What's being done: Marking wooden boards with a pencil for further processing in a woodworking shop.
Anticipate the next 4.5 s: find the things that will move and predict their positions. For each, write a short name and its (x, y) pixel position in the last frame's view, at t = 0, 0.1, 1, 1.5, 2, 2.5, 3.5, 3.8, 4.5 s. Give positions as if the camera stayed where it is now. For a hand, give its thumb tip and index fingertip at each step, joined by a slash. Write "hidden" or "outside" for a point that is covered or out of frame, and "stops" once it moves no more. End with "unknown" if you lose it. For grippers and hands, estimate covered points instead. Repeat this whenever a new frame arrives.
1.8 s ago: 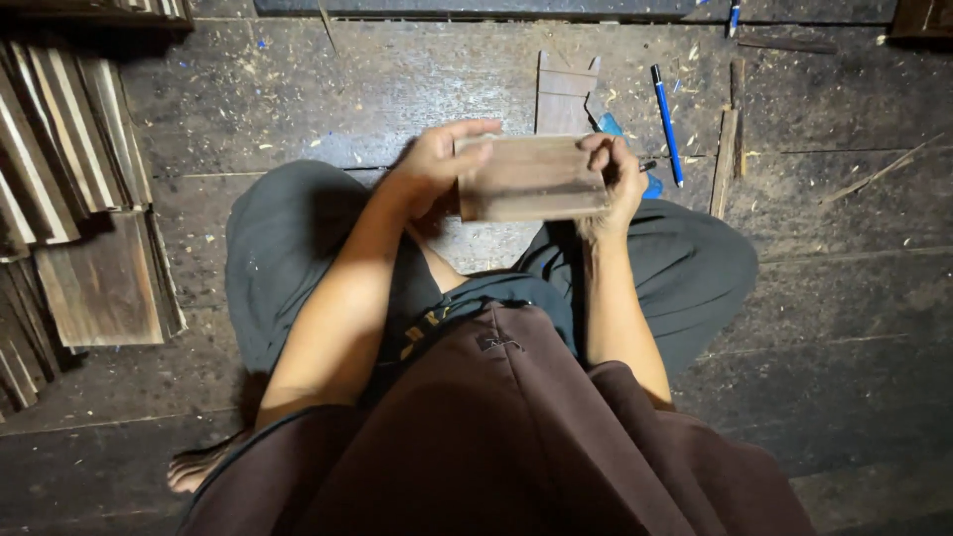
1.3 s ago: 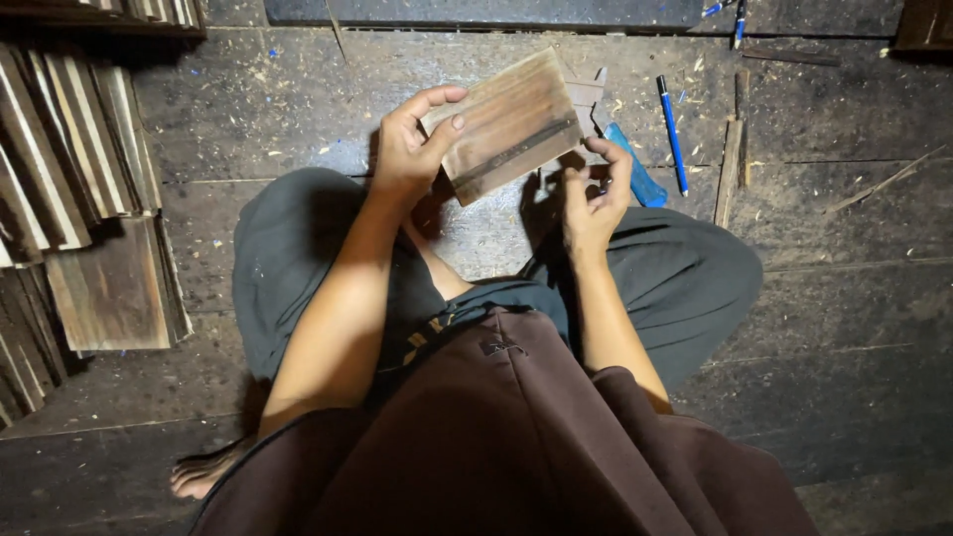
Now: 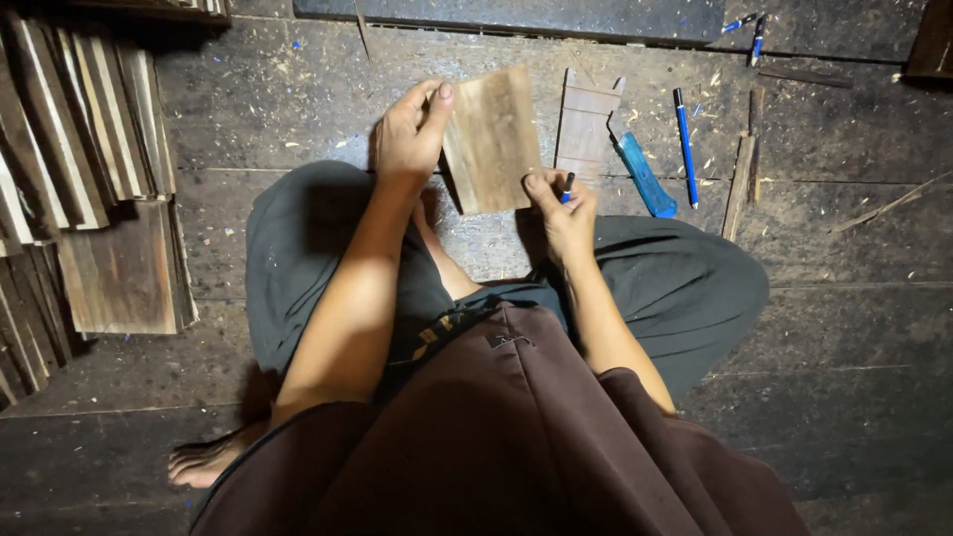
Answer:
rectangular wooden board: (490, 141) (489, 141) (488, 107) (488, 98) (492, 98) stops
thin notched brown template: (587, 127) (587, 127) (587, 127) (587, 127) (588, 125) (498, 91) (501, 89) (499, 91) (510, 101)
blue mechanical pencil with black end: (566, 189) (564, 189) (553, 175) (570, 164) (578, 178) (532, 181) (524, 168) (532, 166) (553, 160)
left hand: (446, 93)/(441, 88) (446, 95)/(439, 85) (452, 128)/(437, 77) (476, 185)/(471, 78) (470, 168)/(465, 82) (463, 132)/(463, 83) (466, 136)/(465, 76) (468, 132)/(458, 73) (474, 118)/(450, 76)
right hand: (532, 182)/(536, 178) (530, 182)/(534, 182) (525, 170)/(538, 146) (541, 156)/(567, 133) (540, 165)/(591, 135) (479, 145)/(525, 110) (501, 161)/(522, 132) (503, 158)/(535, 129) (513, 160)/(538, 132)

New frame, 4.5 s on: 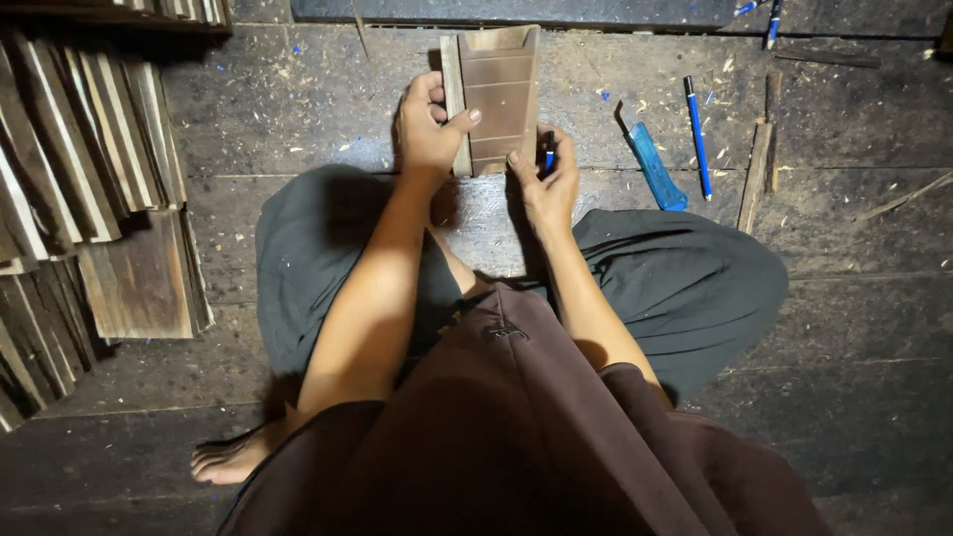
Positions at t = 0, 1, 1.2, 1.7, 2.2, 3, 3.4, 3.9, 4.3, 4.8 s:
rectangular wooden board: (490, 101) (532, 107) (529, 106) (518, 94) (498, 94) (481, 86) stops
thin notched brown template: (499, 101) hidden hidden (518, 103) (501, 98) (490, 95) (490, 93) (487, 84) stops
blue mechanical pencil with black end: (549, 158) (599, 129) (595, 129) (571, 156) (542, 157) (528, 159) (528, 158) (570, 162) (591, 107) (556, 65)
left hand: (471, 119)/(445, 78) (505, 111)/(486, 83) (495, 117)/(484, 84) (482, 113)/(463, 65) (472, 109)/(449, 73) (464, 113)/(456, 72) (463, 115)/(459, 73) (483, 119)/(470, 69) (499, 156)/(487, 86) (495, 150)/(489, 84)
right hand: (510, 159)/(534, 131) (564, 110)/(584, 98) (561, 115)/(580, 100) (529, 147)/(551, 132) (514, 145)/(531, 138) (488, 167)/(516, 123) (488, 164)/(516, 121) (553, 142)/(556, 122) (603, 92)/(585, 92) (544, 59)/(545, 51)

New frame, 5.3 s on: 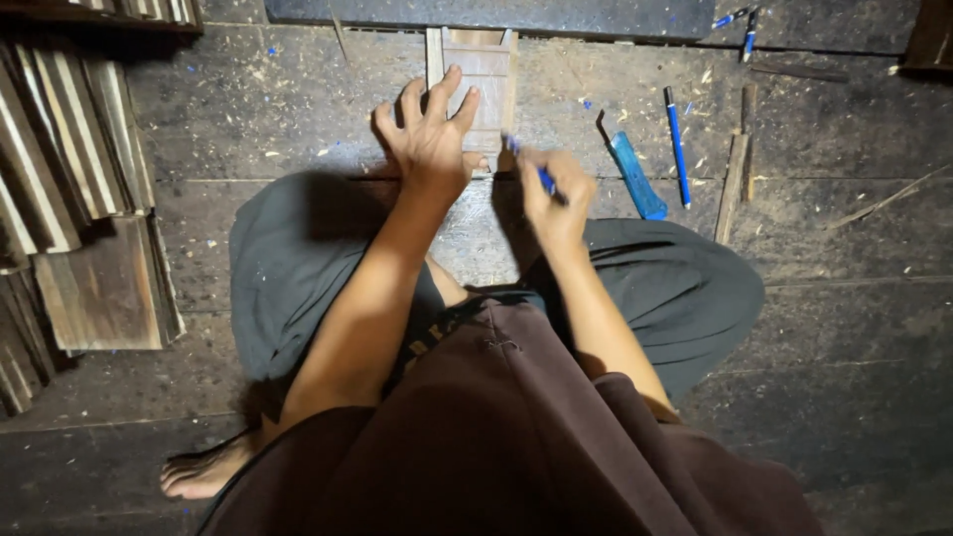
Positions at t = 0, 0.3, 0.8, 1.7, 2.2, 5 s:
blue mechanical pencil with black end: (536, 171) (550, 66) (548, 104) (545, 122) (533, 207) (514, 211)
left hand: (486, 157)/(473, 89) (492, 156)/(473, 89) (488, 158)/(473, 86) (483, 153)/(474, 83) (485, 146)/(472, 75) (453, 22)/outside
right hand: (524, 159)/(527, 159) (535, 62)/(542, 77) (534, 97)/(533, 99) (532, 115)/(533, 124) (527, 200)/(524, 206) (499, 205)/(498, 195)

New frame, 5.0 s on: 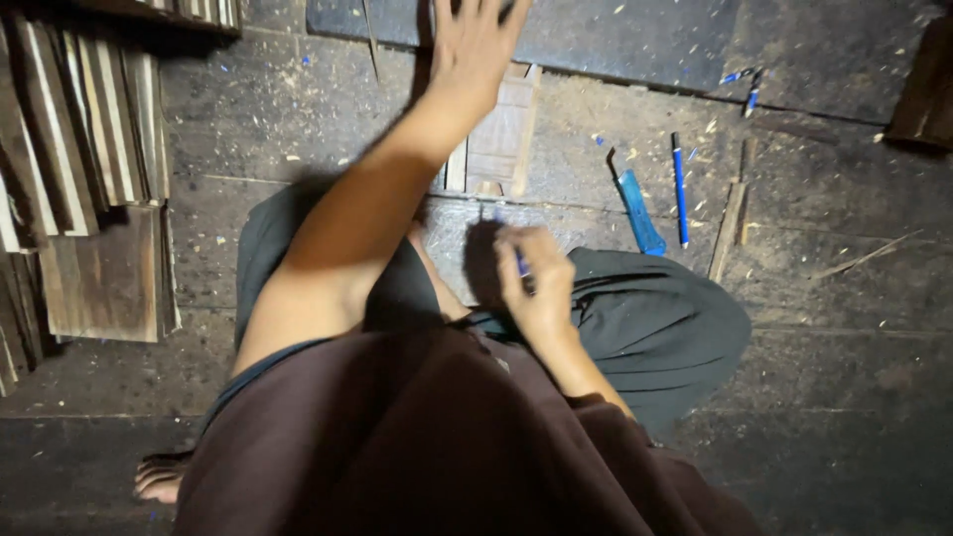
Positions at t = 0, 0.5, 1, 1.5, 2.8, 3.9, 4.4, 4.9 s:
blue mechanical pencil with black end: (517, 256) (555, 118) (529, 78) (547, 23) (572, 16) (508, 228) (500, 220) (516, 230)
left hand: (470, 78)/(513, 10) (469, 144)/(486, 106) (479, 149)/(488, 97) (472, 131)/(483, 103) (484, 123)/(479, 84) (487, 124)/(490, 109) (487, 120)/(484, 114) (473, 131)/(479, 118)
right hand: (503, 249)/(502, 239) (546, 114)/(551, 115) (515, 73)/(520, 74) (523, 28)/(537, 38) (550, 34)/(551, 30) (497, 224)/(498, 220) (495, 223)/(497, 219) (511, 230)/(512, 219)

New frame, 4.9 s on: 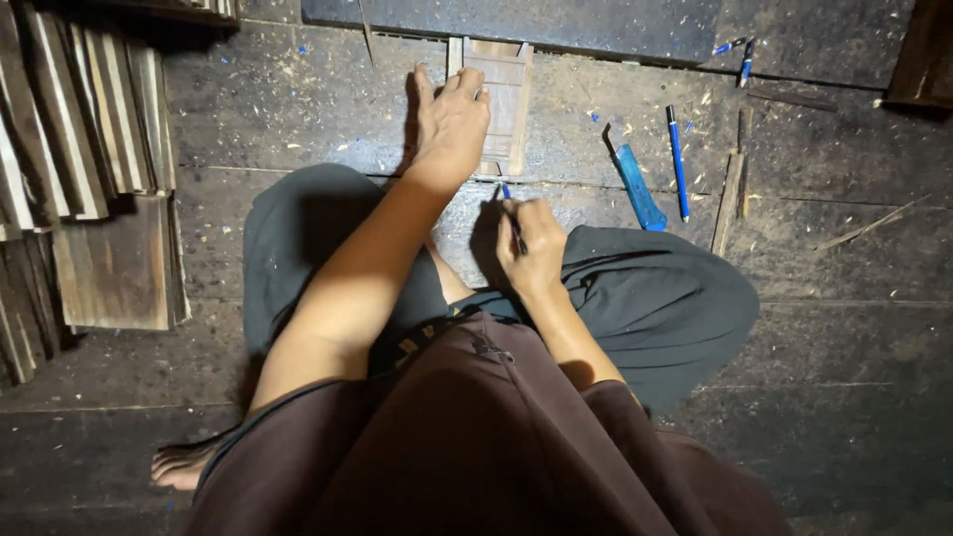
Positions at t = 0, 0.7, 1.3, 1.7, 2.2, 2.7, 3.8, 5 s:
rectangular wooden board: (487, 107) (487, 107) (487, 107) (487, 107) (487, 107) (487, 107) (430, 132) (166, 263)
thin notched brown template: (493, 107) (493, 107) (493, 107) (493, 107) (493, 107) (533, 124) (580, 125) (580, 125)
blue mechanical pencil with black end: (512, 217) (498, 212) (452, 143) (457, 58) (500, 135) (552, 226) (563, 226) (571, 218)
left hand: (468, 120)/(474, 107) (472, 117)/(474, 110) (511, 119)/(502, 92) (521, 99)/(508, 85) (551, 91)/(498, 68) (515, 158)/(504, 114) (390, 191)/(411, 135) (224, 279)/(181, 262)
right hand: (507, 218)/(507, 206) (495, 212)/(494, 205) (450, 238)/(450, 219) (458, 250)/(457, 225) (469, 261)/(468, 235) (545, 209)/(548, 221) (555, 205)/(555, 218) (562, 198)/(569, 213)

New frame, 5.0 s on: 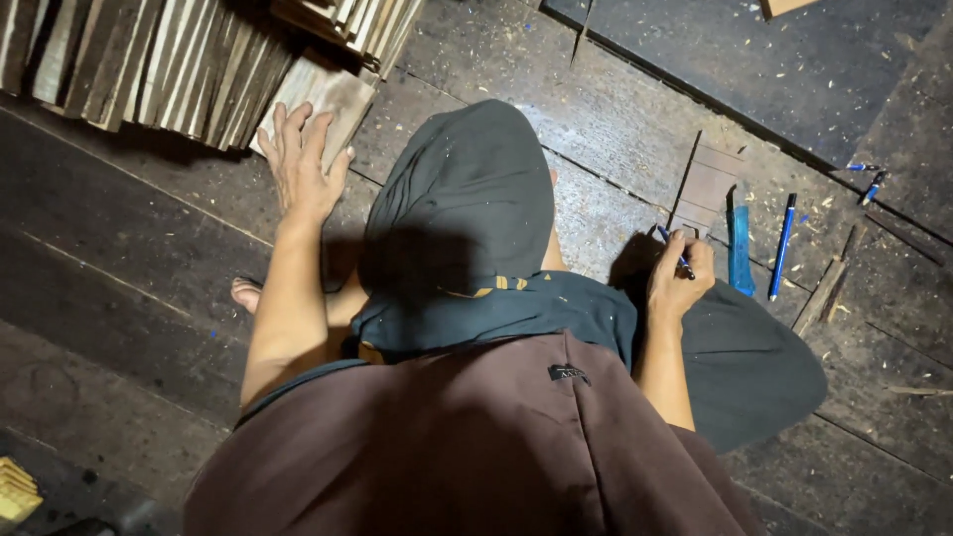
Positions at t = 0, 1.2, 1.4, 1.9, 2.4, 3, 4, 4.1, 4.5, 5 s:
rectangular wooden board: (317, 113) (339, 104) (339, 104) hidden hidden hidden hidden hidden hidden hidden
blue mechanical pencil with black end: (676, 253) (842, 305) outside outside outside (937, 371) (947, 356) outside (944, 294) (919, 304)
left hand: (350, 156)/(332, 119) (592, 247)/(609, 219) (582, 220)/(596, 193) (593, 180)/(598, 164) (604, 167)/(597, 169) (626, 164)/(615, 173) outside outside outside outside
right hand: (679, 232)/(674, 250) (857, 282)/(840, 281) outside outside outside outside outside outside outside outside

